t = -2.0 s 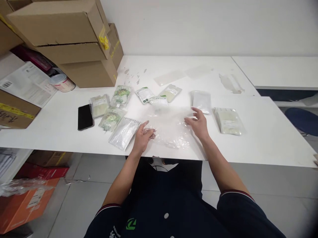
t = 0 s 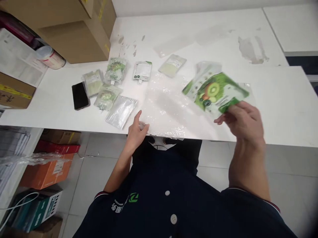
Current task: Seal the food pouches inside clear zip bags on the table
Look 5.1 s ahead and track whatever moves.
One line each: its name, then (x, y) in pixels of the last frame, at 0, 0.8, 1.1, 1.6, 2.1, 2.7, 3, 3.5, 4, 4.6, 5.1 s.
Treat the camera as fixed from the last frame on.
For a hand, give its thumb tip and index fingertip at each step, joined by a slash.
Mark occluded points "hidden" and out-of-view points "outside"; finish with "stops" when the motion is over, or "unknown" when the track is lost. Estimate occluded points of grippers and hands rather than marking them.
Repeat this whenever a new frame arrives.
green kiwi-print spout pouch: (215, 95) (167, 121) (168, 118) (169, 101) (171, 104) (172, 105) (171, 100) (169, 101) (172, 110) stops
clear plastic zip bag: (168, 106) (166, 105) (167, 100) (168, 95) (168, 95) (169, 101) (169, 100) (166, 100) (170, 107) (171, 104) (171, 107)
left hand: (147, 127)/(140, 111) (146, 131)/(149, 130) (150, 119)/(151, 120) (154, 89)/(155, 89) (170, 113)/(170, 97) (166, 101)/(162, 102) (164, 101)/(166, 97) (166, 108)/(171, 101) (165, 103)/(167, 106) (164, 95)/(163, 88) (167, 95)/(166, 86)
right hand: (225, 106)/(225, 113) (178, 144)/(172, 125) (180, 127)/(173, 120) (178, 94)/(181, 101) (173, 109)/(173, 96) (184, 107)/(182, 109) (181, 96)/(180, 99) (171, 92)/(173, 87) (172, 94)/(178, 92) (175, 89)/(177, 84) (176, 94)/(174, 91)

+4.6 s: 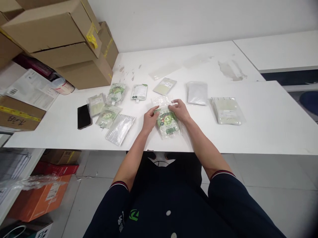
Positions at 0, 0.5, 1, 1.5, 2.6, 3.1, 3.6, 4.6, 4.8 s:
green kiwi-print spout pouch: (167, 123) (167, 124) (166, 120) (155, 117) (132, 103) stops
green kiwi-print spout pouch: (140, 92) (140, 92) (140, 92) (139, 92) (151, 96) (159, 110) (160, 116) (218, 124) (197, 122)
clear plastic zip bag: (166, 120) (167, 123) (166, 120) (156, 117) (132, 103) stops
clear plastic zip bag: (165, 71) (165, 71) (165, 71) (165, 71) (161, 69) (154, 80) (161, 106) (157, 118) (157, 118)
left hand: (160, 112)/(158, 106) (162, 112)/(161, 105) (164, 111)/(160, 110) (140, 104)/(138, 100) (146, 109)/(147, 105) (150, 113)/(150, 112) (151, 122)/(152, 124) (152, 130)/(156, 130) (153, 138)/(158, 137)
right hand: (169, 107)/(170, 102) (170, 111)/(168, 108) (169, 108)/(170, 107) (158, 110)/(160, 107) (156, 76)/(158, 78) (172, 77)/(170, 78) (180, 95)/(173, 99) (235, 124)/(235, 123) (212, 121)/(215, 123)

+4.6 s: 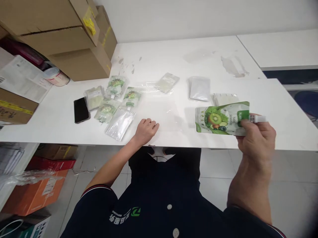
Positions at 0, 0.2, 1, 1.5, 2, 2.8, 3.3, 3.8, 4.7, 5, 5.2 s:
green kiwi-print spout pouch: (223, 119) (201, 117) (166, 127) (167, 131) (166, 117) (169, 129) (168, 116) (167, 117) (169, 124) (172, 123) (172, 122)
clear plastic zip bag: (159, 112) (160, 113) (161, 114) (161, 114) (164, 109) (163, 119) (166, 115) (163, 116) (169, 119) (171, 118) (172, 117)
left hand: (154, 125)/(157, 126) (154, 133)/(159, 133) (156, 137)/(162, 134) (158, 133)/(160, 134) (159, 106)/(159, 105) (157, 130)/(165, 126) (155, 112)/(159, 107) (162, 123)/(169, 119) (162, 110)/(159, 101) (163, 108)/(165, 106) (168, 110)/(165, 102)
right hand: (239, 119)/(239, 118) (216, 117)/(219, 118) (176, 133)/(179, 139) (180, 139)/(174, 132) (175, 112)/(178, 118) (179, 139)/(173, 124) (179, 116)/(182, 119) (173, 117)/(172, 110) (173, 121)/(177, 114) (175, 106)/(171, 99) (173, 108)/(170, 100)

